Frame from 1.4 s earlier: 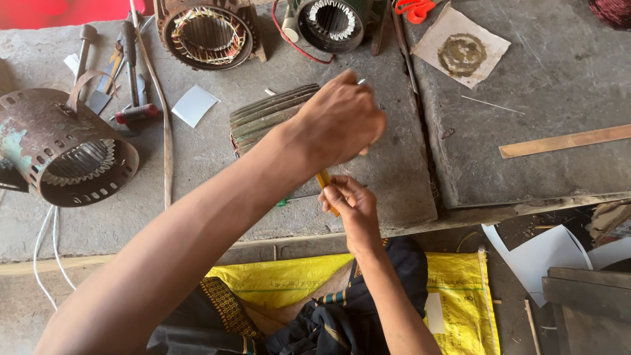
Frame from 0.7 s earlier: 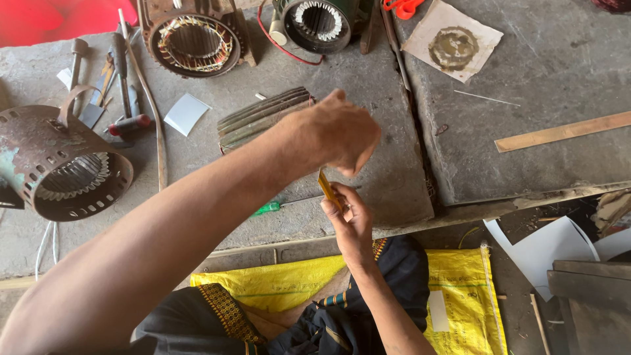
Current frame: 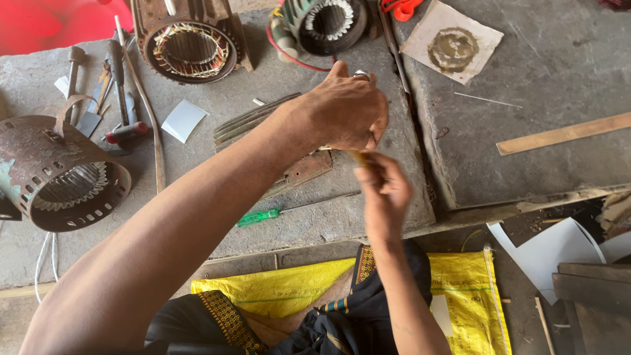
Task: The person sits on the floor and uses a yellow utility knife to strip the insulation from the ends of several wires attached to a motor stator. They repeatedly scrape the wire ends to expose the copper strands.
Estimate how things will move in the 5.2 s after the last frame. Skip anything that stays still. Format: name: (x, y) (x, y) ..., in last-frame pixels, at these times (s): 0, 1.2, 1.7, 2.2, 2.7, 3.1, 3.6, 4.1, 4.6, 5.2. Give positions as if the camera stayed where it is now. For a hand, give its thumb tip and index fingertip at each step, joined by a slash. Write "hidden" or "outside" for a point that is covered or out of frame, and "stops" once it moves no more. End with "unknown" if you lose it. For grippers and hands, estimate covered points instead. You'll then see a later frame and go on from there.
yellow utility knife: (365, 163) (342, 161) (360, 164) (369, 159) (427, 267) (418, 265) (349, 174) (334, 176) (334, 206) (359, 177)
sleeved copper lead wire: (325, 149) (323, 148) (325, 148) (321, 148) (339, 149) (337, 158) (326, 176) (327, 180) (324, 177) (321, 177)
left hand: (363, 148)/(368, 147) (358, 132)/(366, 140) (362, 138)/(366, 144) (366, 141)/(364, 140) (330, 209)/(346, 217) (346, 157)/(359, 156) (332, 199)/(337, 193) (339, 208)/(345, 204) (340, 213)/(345, 206) (304, 189)/(327, 170)
right hand: (361, 170)/(366, 158) (351, 168)/(351, 170) (357, 172)/(358, 175) (374, 173)/(377, 173) (418, 270)/(422, 262) (449, 270)/(428, 256) (360, 166)/(354, 163) (360, 172)/(342, 170) (360, 182)/(341, 183) (333, 210)/(356, 167)

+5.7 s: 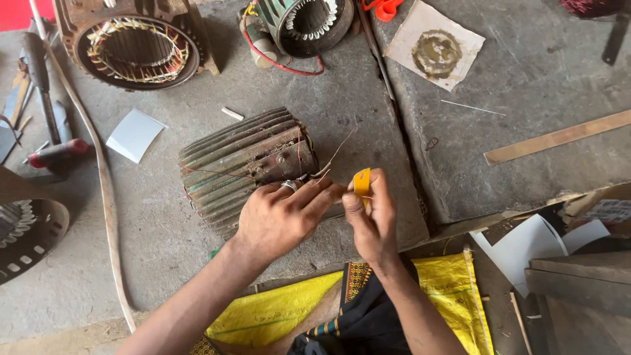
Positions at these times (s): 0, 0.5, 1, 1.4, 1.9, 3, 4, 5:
yellow utility knife: (363, 187) (443, 193) (572, 230) (356, 195) (372, 232) (359, 208) (381, 221) (374, 241)
sleeved copper lead wire: (340, 191) (347, 198) (346, 203) (345, 203) (344, 203) hidden (346, 184) (308, 192)
left hand: (316, 207)/(338, 185) (318, 210)/(335, 191) (314, 211)/(333, 193) (315, 217)/(334, 193) (321, 213)/(336, 192) (317, 218)/(333, 196) (325, 214)/(344, 183) (315, 226)/(314, 215)
right hand: (352, 192)/(352, 189) (425, 205)/(417, 196) (561, 240)/(517, 256) (357, 203)/(350, 217) (373, 228)/(399, 192) (354, 207)/(352, 195) (381, 225)/(392, 204) (376, 241)/(361, 235)

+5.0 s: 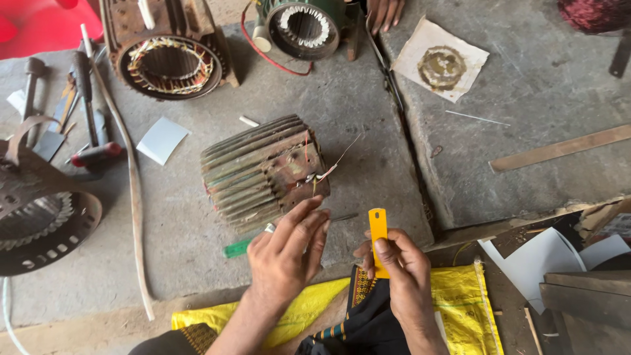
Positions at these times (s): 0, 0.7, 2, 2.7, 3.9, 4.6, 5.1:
yellow utility knife: (380, 243) (427, 243) (365, 205) (362, 224) (357, 200) (361, 198) (376, 185)
sleeved copper lead wire: (314, 189) (327, 197) (347, 204) (347, 208) (343, 204) (347, 196) (350, 190)
left hand: (322, 223)/(322, 212) (378, 225)/(376, 236) (319, 210)/(335, 193) (327, 214)/(338, 200) (324, 214)/(329, 200) (323, 216)/(333, 198) (331, 200)/(334, 189)
right hand: (381, 242)/(367, 238) (426, 245)/(418, 237) (366, 209)/(359, 224) (365, 217)/(369, 214) (357, 215)/(345, 213) (344, 210)/(344, 201) (352, 204)/(359, 196)

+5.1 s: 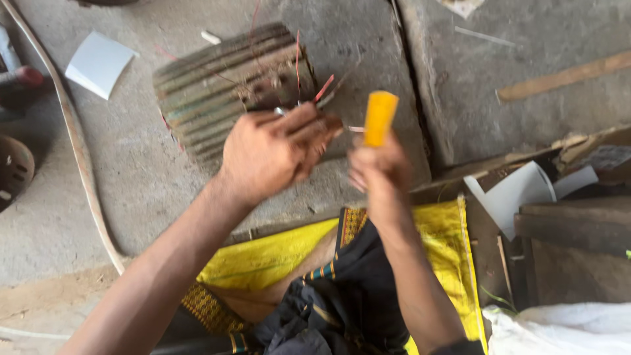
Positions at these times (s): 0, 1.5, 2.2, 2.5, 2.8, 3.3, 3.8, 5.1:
yellow utility knife: (379, 123) hidden (444, 140) (469, 170) (403, 142) (541, 318) (379, 196) (417, 246)
sleeved copper lead wire: (352, 129) (354, 131) (357, 142) (354, 143) (355, 149) stops
left hand: (329, 142)/(333, 128) (325, 145)/(338, 124) (323, 153)/(342, 127) (323, 153)/(340, 128) (326, 158)/(338, 134) (321, 163)/(340, 131) (326, 155)/(339, 129) (323, 156)/(343, 131)
right hand: (351, 146)/(357, 137) outside/(541, 233) (405, 165)/(422, 140) (462, 209)/(435, 197) (366, 205)/(397, 128) (379, 196)/(415, 159) (385, 198)/(389, 166) (389, 225)/(418, 200)

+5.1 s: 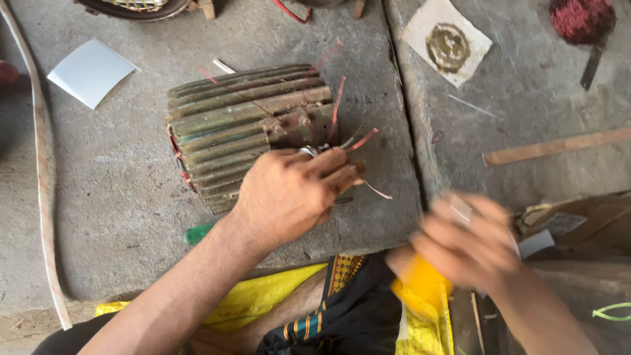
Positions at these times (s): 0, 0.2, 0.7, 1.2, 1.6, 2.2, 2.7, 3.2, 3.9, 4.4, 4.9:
yellow utility knife: (422, 286) (409, 223) (466, 284) (401, 247) (354, 214) (383, 174) (348, 228) (359, 204) (366, 222) (339, 192) (443, 176)
sleeved copper lead wire: (371, 187) (371, 191) (374, 189) (371, 191) (365, 194) (360, 187) (359, 185) (355, 182) (360, 182) (353, 182) (346, 182)
left hand: (334, 191)/(357, 170) (333, 198)/(358, 170) (340, 191)/(355, 173) (332, 200)/(358, 174) (336, 201)/(352, 181) (331, 198)/(349, 179) (328, 199)/(348, 177) (323, 201)/(345, 176) (330, 191)/(349, 172) (325, 202)/(345, 177) (322, 188)/(339, 172)
right hand: (393, 264)/(425, 241) (383, 246)/(414, 196) (423, 243)/(443, 232) (407, 222)/(407, 213) (398, 213)/(344, 225) (388, 180)/(371, 210) (359, 217)/(352, 205) (395, 172)/(351, 159) (412, 207)/(361, 197) (364, 168)/(339, 159) (447, 187)/(415, 180)

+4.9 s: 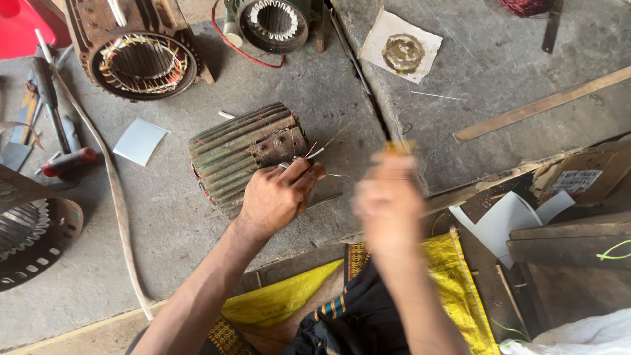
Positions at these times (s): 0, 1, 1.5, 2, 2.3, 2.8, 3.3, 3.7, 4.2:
yellow utility knife: (398, 153) (365, 183) (350, 196) (368, 182) (499, 213) (349, 188) (350, 186) (448, 152) (421, 170)
sleeved copper lead wire: (329, 175) (353, 196) (349, 193) (346, 190) (346, 181) (346, 181) (345, 181) (345, 176) (343, 175)
left hand: (312, 184)/(322, 168) (327, 201)/(338, 185) (320, 206)/(333, 186) (320, 202)/(334, 182) (319, 195)/(333, 175) (320, 200)/(332, 179) stops
right hand: (403, 160)/(378, 161) (472, 203)/(468, 197) (336, 205)/(344, 178) (349, 205)/(367, 166) (395, 200)/(392, 191) (349, 191)/(355, 175) (354, 194)/(367, 174) (446, 151)/(445, 153) (424, 168)/(422, 161)

